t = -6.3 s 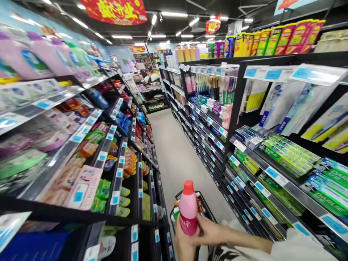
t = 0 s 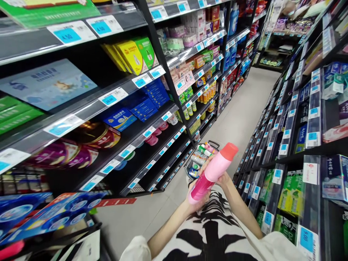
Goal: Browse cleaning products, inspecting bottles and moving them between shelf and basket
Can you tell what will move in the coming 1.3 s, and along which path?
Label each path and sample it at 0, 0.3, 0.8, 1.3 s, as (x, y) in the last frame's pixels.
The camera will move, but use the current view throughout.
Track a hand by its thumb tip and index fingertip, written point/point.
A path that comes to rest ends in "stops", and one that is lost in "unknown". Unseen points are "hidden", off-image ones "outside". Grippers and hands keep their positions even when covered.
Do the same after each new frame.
pink bottle with red cap: (211, 175) (208, 165) (207, 165) (190, 165)
left hand: (202, 177)/(207, 186) (202, 175)/(212, 180) (200, 174)/(204, 177) (192, 170)/(189, 159)

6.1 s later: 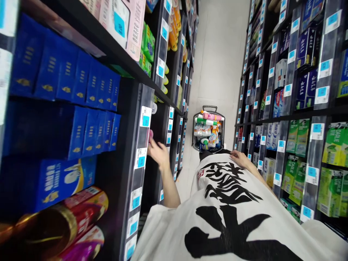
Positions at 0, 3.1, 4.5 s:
white disinfectant bottle with green cap: hidden (259, 158) (282, 161)
right hand: (230, 156)/(229, 154) (252, 169)/(247, 156) (316, 150)/(296, 153)

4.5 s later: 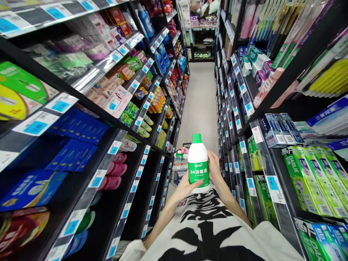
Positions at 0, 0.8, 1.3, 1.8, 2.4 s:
white disinfectant bottle with green cap: (198, 165) (203, 168) (202, 166) (192, 179) (153, 195)
left hand: (201, 180)/(199, 169) (208, 183)/(204, 170) (210, 179)/(203, 168) (194, 177)/(190, 170) (161, 194)/(152, 192)
right hand: (208, 150)/(205, 157) (205, 155)/(204, 158) (195, 171)/(199, 156) (187, 179)/(180, 173) (173, 187)/(169, 181)

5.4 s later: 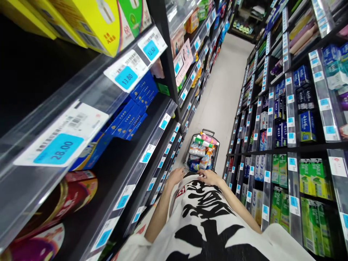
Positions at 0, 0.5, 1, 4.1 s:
pink bottle with white cap: (208, 138) (208, 138) (208, 138) (206, 177)
right hand: (197, 178)/(195, 174) (196, 177)/(195, 174) (203, 177)/(201, 173) (213, 195)/(207, 196)

